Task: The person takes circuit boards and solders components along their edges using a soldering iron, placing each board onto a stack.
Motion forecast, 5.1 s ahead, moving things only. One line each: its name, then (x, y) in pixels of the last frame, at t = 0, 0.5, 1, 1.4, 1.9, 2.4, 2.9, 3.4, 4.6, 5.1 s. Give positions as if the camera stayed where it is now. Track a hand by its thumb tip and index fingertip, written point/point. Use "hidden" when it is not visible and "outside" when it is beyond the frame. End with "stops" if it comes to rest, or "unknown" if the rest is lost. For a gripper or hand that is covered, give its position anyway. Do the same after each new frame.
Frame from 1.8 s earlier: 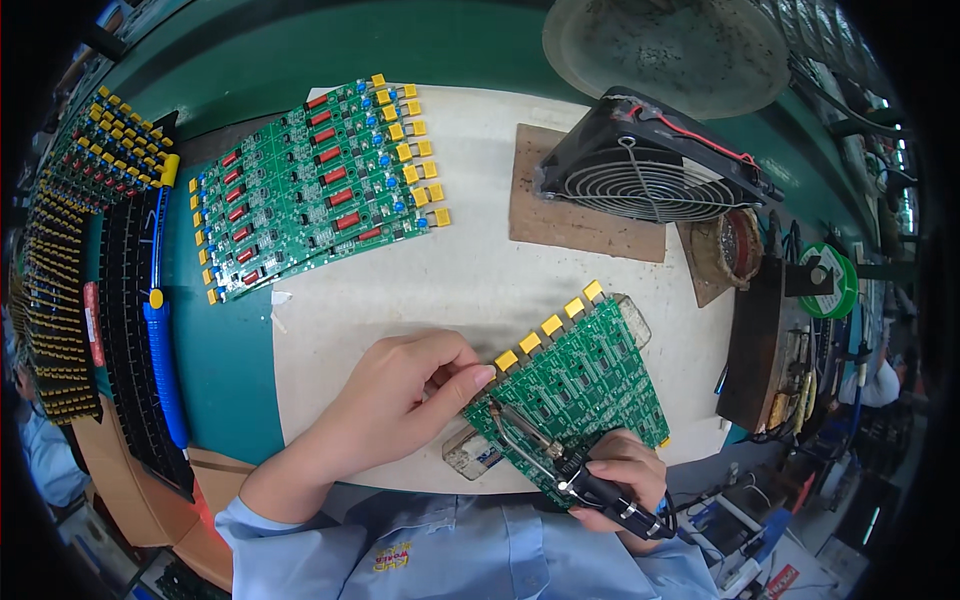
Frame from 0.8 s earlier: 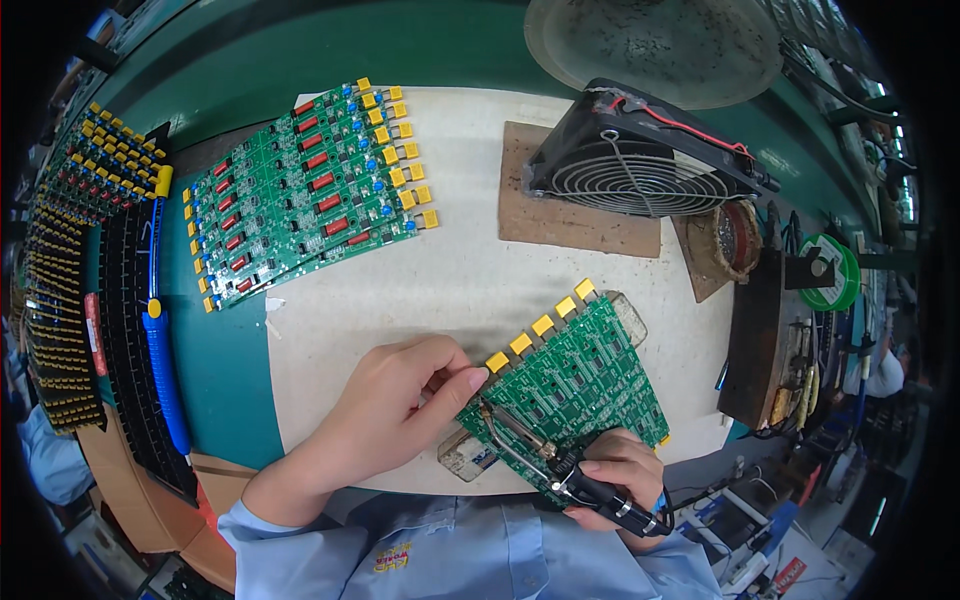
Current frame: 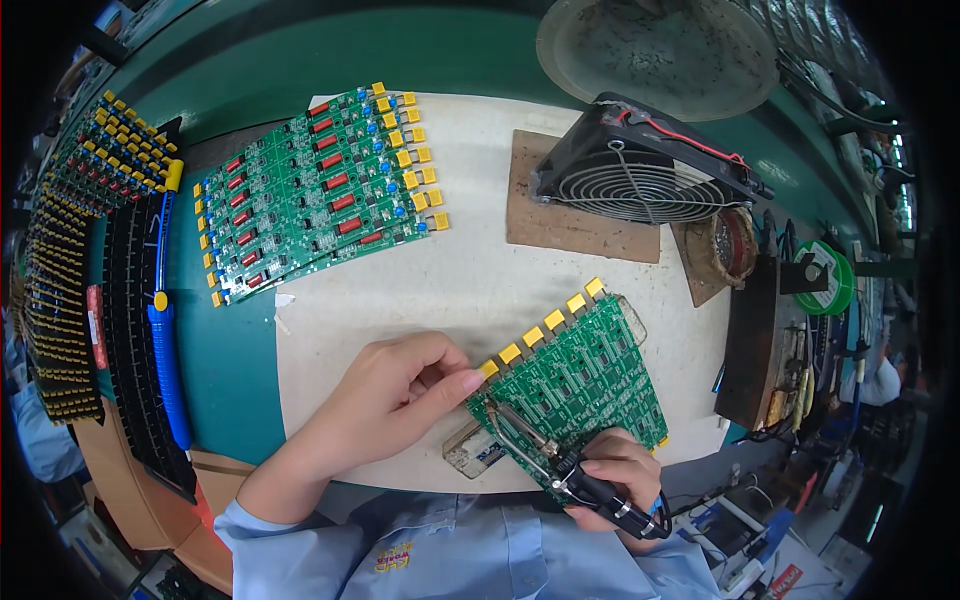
black soldering iron: (582, 483) (577, 482) (577, 482) (605, 463) (573, 487) (571, 485) (570, 488) (729, 400) (713, 390) (715, 377)
green circuit board with yellow components: (574, 390) (575, 389) (575, 389) (575, 390) (576, 390) (577, 389) (575, 389) (570, 399) (468, 492) (81, 275)
left hand: (466, 376)/(460, 388) (463, 387)/(459, 393) (463, 385)/(459, 392) (467, 383)/(461, 392) (466, 387)/(453, 398) (462, 385)/(450, 396) (463, 384)/(448, 401) (461, 380)/(447, 393) (404, 541)/(429, 521) (72, 304)/(73, 283)
right hand: (561, 501)/(581, 463) (557, 503)/(574, 466) (556, 504)/(575, 465) (576, 506)/(606, 463) (552, 506)/(566, 471) (551, 508)/(564, 470) (551, 508)/(565, 471) (695, 413)/(734, 384) (693, 386)/(716, 350) (693, 390)/(719, 358)

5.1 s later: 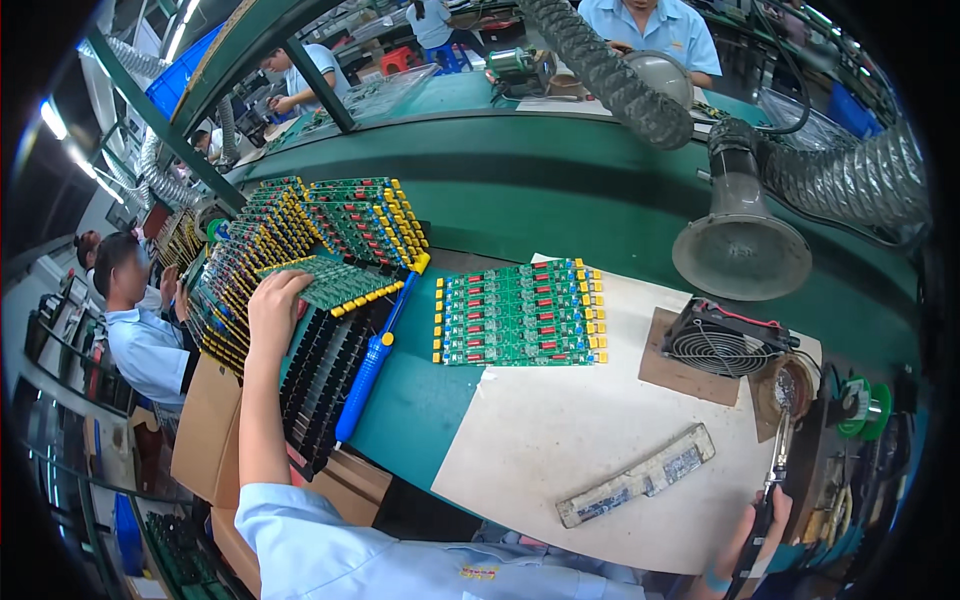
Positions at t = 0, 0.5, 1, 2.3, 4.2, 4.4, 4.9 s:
black soldering iron: (766, 502) (769, 504) (768, 503) (767, 506) (692, 535) (692, 534) (720, 533)
green circuit board with yellow components: (333, 282) (351, 269) (354, 253) (361, 224) stops
green circuit board with yellow components: (518, 313) (518, 313) (518, 313) (530, 313) (610, 494) (619, 498) (642, 497)
left hand: (302, 292)/(309, 280) (308, 276)/(320, 266) (310, 244)/(321, 239) (505, 358)/(505, 305) (556, 535)/(572, 523) (557, 529)/(565, 539) (570, 535)/(594, 567)
right hand: (747, 512)/(773, 486) (755, 506)/(775, 490) (758, 506)/(775, 488) (749, 509)/(774, 485) (638, 562)/(679, 537) (645, 558)/(681, 538) (668, 562)/(704, 539)

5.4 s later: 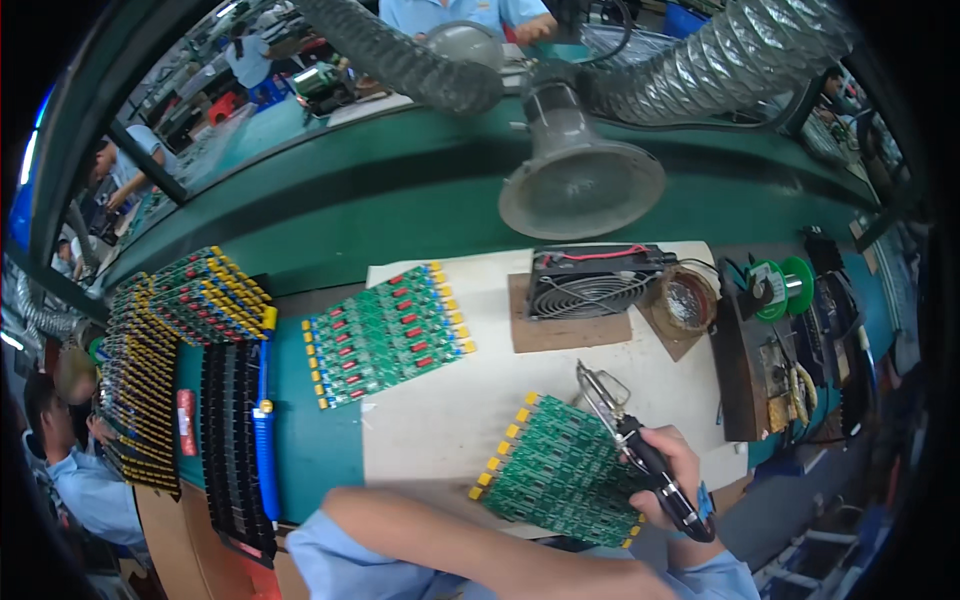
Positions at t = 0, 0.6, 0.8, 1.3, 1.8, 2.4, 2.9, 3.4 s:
black soldering iron: (639, 449) (629, 472) (627, 471) (627, 470) (626, 468) (629, 469) (626, 471) hidden
left hand: outside (538, 400)/(539, 407) (537, 402)/(539, 409) (537, 401)/(542, 408) (537, 400)/(541, 407) (538, 400)/(541, 409) (539, 401)/(538, 415) unknown
right hand: (629, 488)/(649, 435) (614, 496)/(624, 457) (612, 497)/(621, 457) (611, 498)/(618, 457) (611, 496)/(620, 456) (617, 498)/(626, 459) (612, 499)/(618, 460) unknown

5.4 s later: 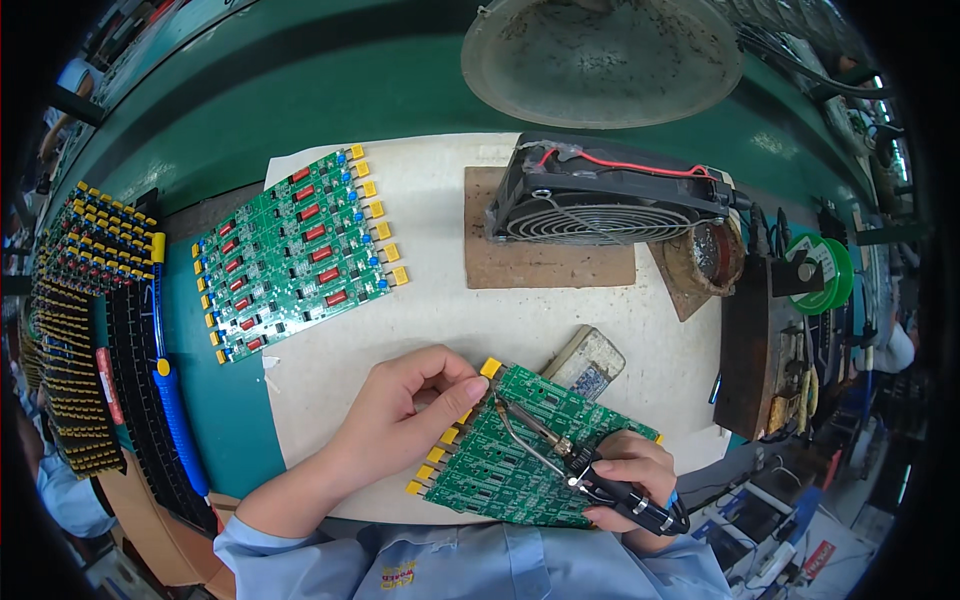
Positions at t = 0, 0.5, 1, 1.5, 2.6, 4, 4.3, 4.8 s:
left hand: (476, 390)/(478, 402) (477, 392)/(480, 400) (478, 392)/(473, 408) (478, 391)/(470, 410) (467, 403)/(463, 417) (468, 413)/(467, 417) (471, 411)/(466, 419) (466, 413)/(456, 426)

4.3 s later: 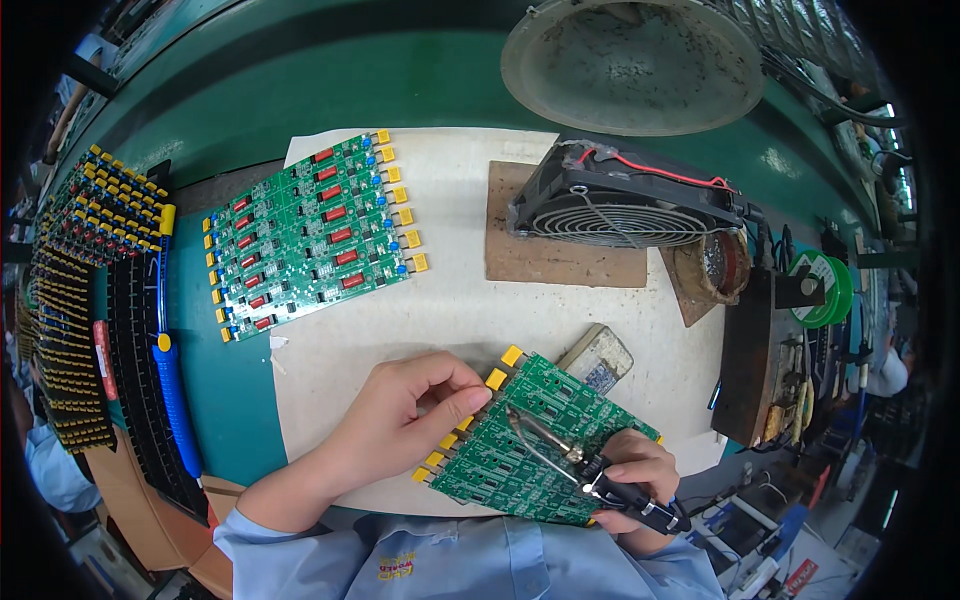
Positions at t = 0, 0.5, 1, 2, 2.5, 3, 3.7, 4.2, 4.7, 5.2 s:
black soldering iron: (605, 481) (593, 486) (592, 486) (599, 483) (592, 487) stops
right hand: (588, 511)/(604, 469) (575, 512)/(584, 477) (575, 513)/(584, 476) (579, 510)/(597, 474) (577, 513)/(589, 479) (571, 511)/(582, 478) (575, 509)/(587, 476) (577, 514)/(587, 479) (571, 514)/(578, 481) (571, 516)/(580, 480)

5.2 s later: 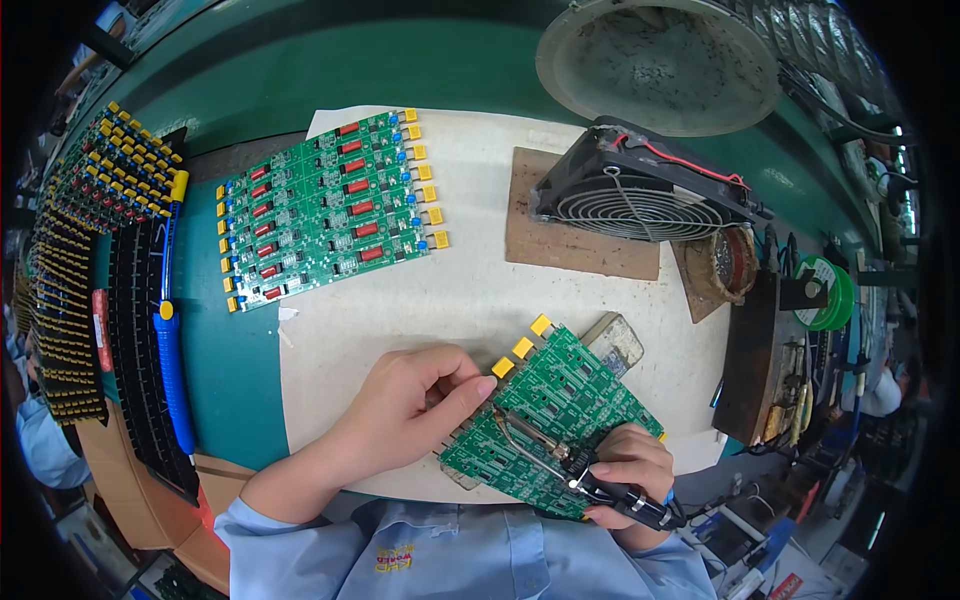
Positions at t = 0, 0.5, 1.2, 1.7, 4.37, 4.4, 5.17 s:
black soldering iron: (593, 478) (732, 395) (580, 488) (582, 487) (580, 488) (580, 489) (740, 401)
right hand: (576, 506)/(587, 469) (692, 411)/(732, 379) (557, 506)/(574, 476) (556, 512)/(575, 474) (561, 513)/(574, 474) (560, 513)/(575, 474) (712, 406)/(748, 380)

